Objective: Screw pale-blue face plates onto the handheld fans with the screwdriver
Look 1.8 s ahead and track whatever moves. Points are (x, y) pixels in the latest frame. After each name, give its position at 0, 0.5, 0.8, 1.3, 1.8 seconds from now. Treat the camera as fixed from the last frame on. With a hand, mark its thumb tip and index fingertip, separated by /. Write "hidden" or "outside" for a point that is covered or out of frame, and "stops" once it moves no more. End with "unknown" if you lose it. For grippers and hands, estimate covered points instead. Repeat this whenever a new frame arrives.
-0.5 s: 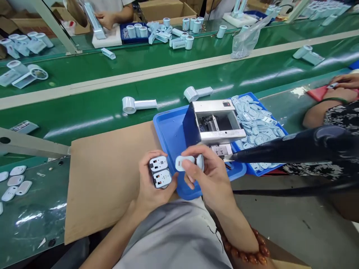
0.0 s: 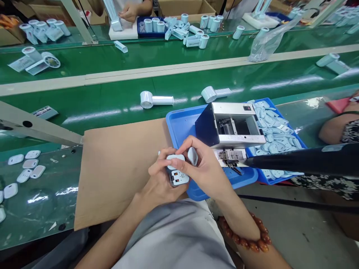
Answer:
pale-blue face plate: (175, 161) (178, 162) (177, 165) (180, 167) (182, 164)
pale-blue face plate: (192, 155) (208, 171) (189, 177) (183, 183) (186, 180)
black electric screwdriver: (304, 159) (304, 159) (304, 159) (304, 159) (328, 179)
left hand: (184, 176)/(174, 163) (192, 177)/(179, 169) (198, 203)/(178, 172) (189, 199)/(179, 172) (195, 193)/(182, 170)
right hand: (166, 168)/(179, 158) (207, 157)/(196, 167) (193, 166)/(184, 172) (200, 173)/(206, 172) (289, 181)/(336, 161)

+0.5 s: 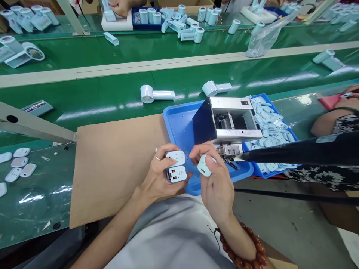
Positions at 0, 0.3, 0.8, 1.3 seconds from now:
pale-blue face plate: (206, 165) (186, 172) (181, 178) (184, 175)
black electric screwdriver: (303, 152) (303, 152) (303, 152) (319, 171)
left hand: (189, 172)/(176, 165) (195, 198)/(175, 168) (187, 194)/(177, 167) (193, 187)/(179, 165)
right hand: (205, 151)/(194, 161) (191, 161)/(182, 167) (197, 167)/(204, 167) (284, 174)/(330, 153)

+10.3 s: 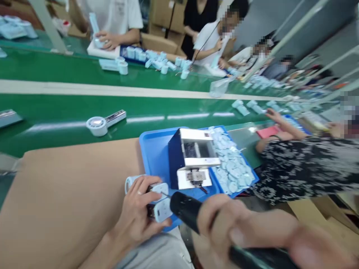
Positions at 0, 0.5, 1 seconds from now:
pair of pale-blue handheld fans: (150, 200) (149, 195) (148, 191)
pale-blue face plate: (159, 191) (156, 187) (154, 184)
pale-blue face plate: (163, 210) (159, 205) (156, 200)

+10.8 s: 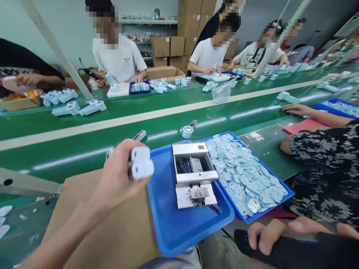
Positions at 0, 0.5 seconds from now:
pair of pale-blue handheld fans: (134, 161) (168, 121)
left hand: (145, 164)/(143, 148) (181, 126)/(180, 120)

